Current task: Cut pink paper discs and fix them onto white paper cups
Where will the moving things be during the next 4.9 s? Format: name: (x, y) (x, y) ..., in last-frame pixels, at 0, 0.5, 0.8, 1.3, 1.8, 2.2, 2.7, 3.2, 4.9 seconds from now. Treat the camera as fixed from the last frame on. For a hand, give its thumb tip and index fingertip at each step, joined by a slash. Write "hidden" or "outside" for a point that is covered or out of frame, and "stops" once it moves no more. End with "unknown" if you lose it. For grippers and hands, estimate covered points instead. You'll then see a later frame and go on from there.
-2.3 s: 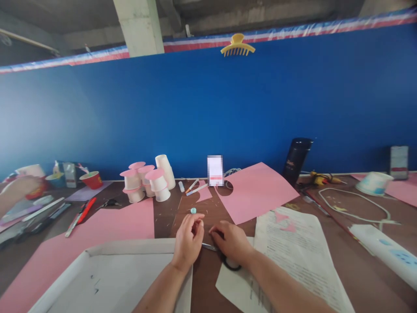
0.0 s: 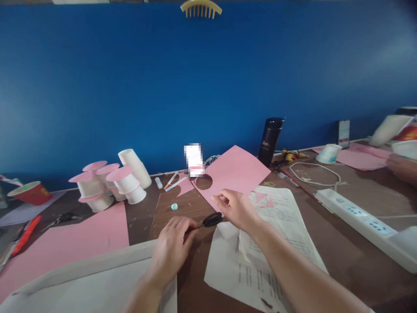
black-handled scissors: (205, 223) (209, 213) (225, 196) (216, 210) (194, 235) (200, 199) (198, 209) (197, 210) (193, 211)
pink paper sheet with a round hole: (232, 176) (232, 176) (232, 176) (231, 175) (217, 197) (217, 202) (217, 202) (219, 200) (215, 200)
left hand: (195, 230)/(195, 231) (194, 221)/(198, 215) (177, 214)/(178, 200) (158, 214)/(159, 201) (140, 213)/(140, 202) (143, 212)/(142, 203) (162, 213)/(163, 205) (170, 201)/(171, 195) unknown
right hand: (214, 198)/(216, 203) (210, 215)/(207, 215) (227, 202)/(223, 198) (222, 211)/(220, 211) (197, 236)/(196, 237) (196, 206)/(196, 206) (195, 214)/(193, 213) (196, 215)/(192, 213) (196, 216)/(190, 216)

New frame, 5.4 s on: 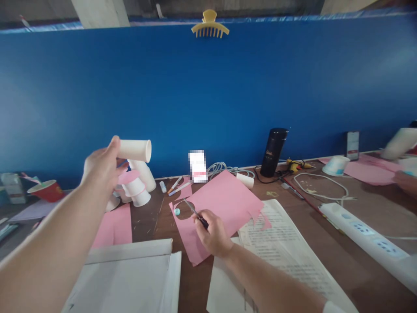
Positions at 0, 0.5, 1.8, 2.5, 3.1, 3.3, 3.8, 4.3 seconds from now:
black-handled scissors: (198, 217) (221, 205) (210, 208) (160, 228) (141, 219) (151, 225) (143, 248) (148, 249)
white paper cup: (134, 150) (184, 210) (193, 229) stops
left hand: (118, 136)/(118, 148) (172, 204)/(169, 199) (198, 230)/(192, 209) (174, 226)/(183, 223) (149, 211)/(156, 213) (156, 216)/(160, 223) (158, 231)/(142, 242) (165, 198)/(167, 200)
right hand: (199, 220)/(193, 218) (214, 209)/(215, 198) (209, 213)/(213, 198) (182, 261)/(175, 226) (209, 226)/(199, 212) (209, 218)/(201, 209) (210, 217)/(201, 213) (213, 210)/(208, 203)

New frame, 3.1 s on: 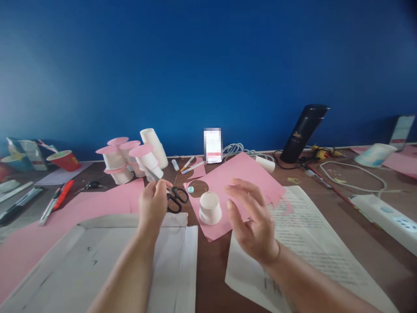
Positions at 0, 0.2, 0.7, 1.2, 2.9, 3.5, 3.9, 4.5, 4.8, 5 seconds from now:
black-handled scissors: (166, 189) (173, 198) (165, 218) (159, 221) stops
white marker pen: (194, 167) (194, 167) (194, 167) (194, 167) (190, 162) (231, 191) (248, 188) (234, 201) (230, 208) (230, 207)
left hand: (164, 185)/(171, 188) (170, 191)/(174, 199) (173, 206)/(157, 215) (179, 175)/(180, 178) (188, 168)/(183, 170) (215, 201)/(216, 193) (217, 212)/(215, 193) (219, 217)/(214, 197) stops
right hand: (233, 205)/(225, 189) (232, 197)/(224, 187) (230, 197)/(222, 191) (232, 191)/(226, 183) (227, 195)/(218, 194) (245, 185)/(237, 192) (254, 174)/(249, 183) (230, 193)/(236, 202) (225, 201)/(232, 210) (226, 199)/(232, 209)

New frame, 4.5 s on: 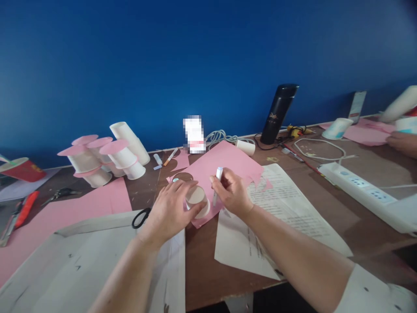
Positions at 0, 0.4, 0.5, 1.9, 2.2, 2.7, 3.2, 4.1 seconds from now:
white marker pen: (217, 184) (214, 192) (214, 191) (217, 181) (215, 181) (209, 180) (207, 180) (201, 174)
right hand: (212, 178)/(219, 185) (208, 186)/(216, 194) (210, 184)/(217, 193) (214, 175)/(218, 182) (212, 174)/(216, 180) (204, 176)/(208, 182) (203, 176)/(208, 184) (193, 175)/(200, 178)

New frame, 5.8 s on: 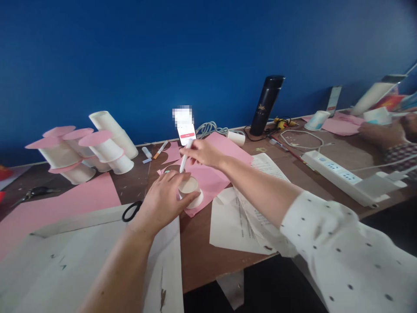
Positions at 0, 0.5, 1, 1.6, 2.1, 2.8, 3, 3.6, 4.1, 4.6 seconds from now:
white paper cup: (191, 191) (190, 192) (187, 192) (186, 192) (186, 193) (186, 194) (186, 195) (187, 193) (179, 174) (155, 154)
white marker pen: (186, 155) (210, 214) (199, 220) (199, 219) (204, 215) (213, 200) (214, 199) (219, 188) (227, 170) (228, 164)
left hand: (198, 191)/(191, 176) (197, 192)/(191, 177) (197, 192)/(191, 177) (197, 192)/(191, 177) (198, 192)/(191, 177) (199, 192)/(191, 177) (199, 193)/(191, 177) (198, 192)/(191, 177) (182, 175)/(173, 160) (154, 164)/(139, 156)
right hand: (178, 153)/(184, 154) (206, 222)/(200, 222) (194, 223)/(185, 220) (194, 222)/(185, 220) (199, 221)/(189, 219) (210, 207)/(203, 204) (210, 204)/(203, 202) (216, 189)/(212, 188) (225, 167)/(220, 170) (230, 156)/(226, 159)

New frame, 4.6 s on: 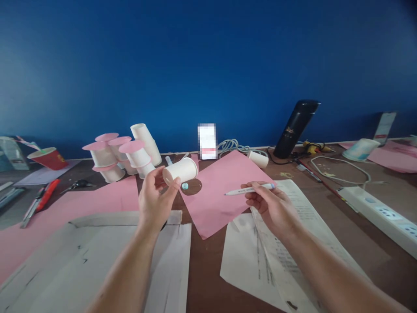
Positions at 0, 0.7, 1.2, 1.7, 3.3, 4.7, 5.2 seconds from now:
white paper cup: (180, 171) (153, 168) (149, 177) (152, 174) (160, 174) stops
white marker pen: (250, 190) (244, 194) (243, 197) (242, 194) (238, 200) (248, 202) (243, 197)
small marker cap: (168, 170) (168, 170) (168, 170) (168, 170) hidden (217, 202) (222, 205)
left hand: (177, 178)/(165, 168) (154, 177)/(141, 167) (153, 179)/(143, 170) (165, 180)/(166, 172) unknown
right hand: (253, 182)/(248, 184) (249, 189)/(244, 188) (249, 192)/(243, 190) (247, 189)/(241, 189) (238, 194)/(232, 198) (247, 199)/(241, 198) (243, 194)/(238, 199)

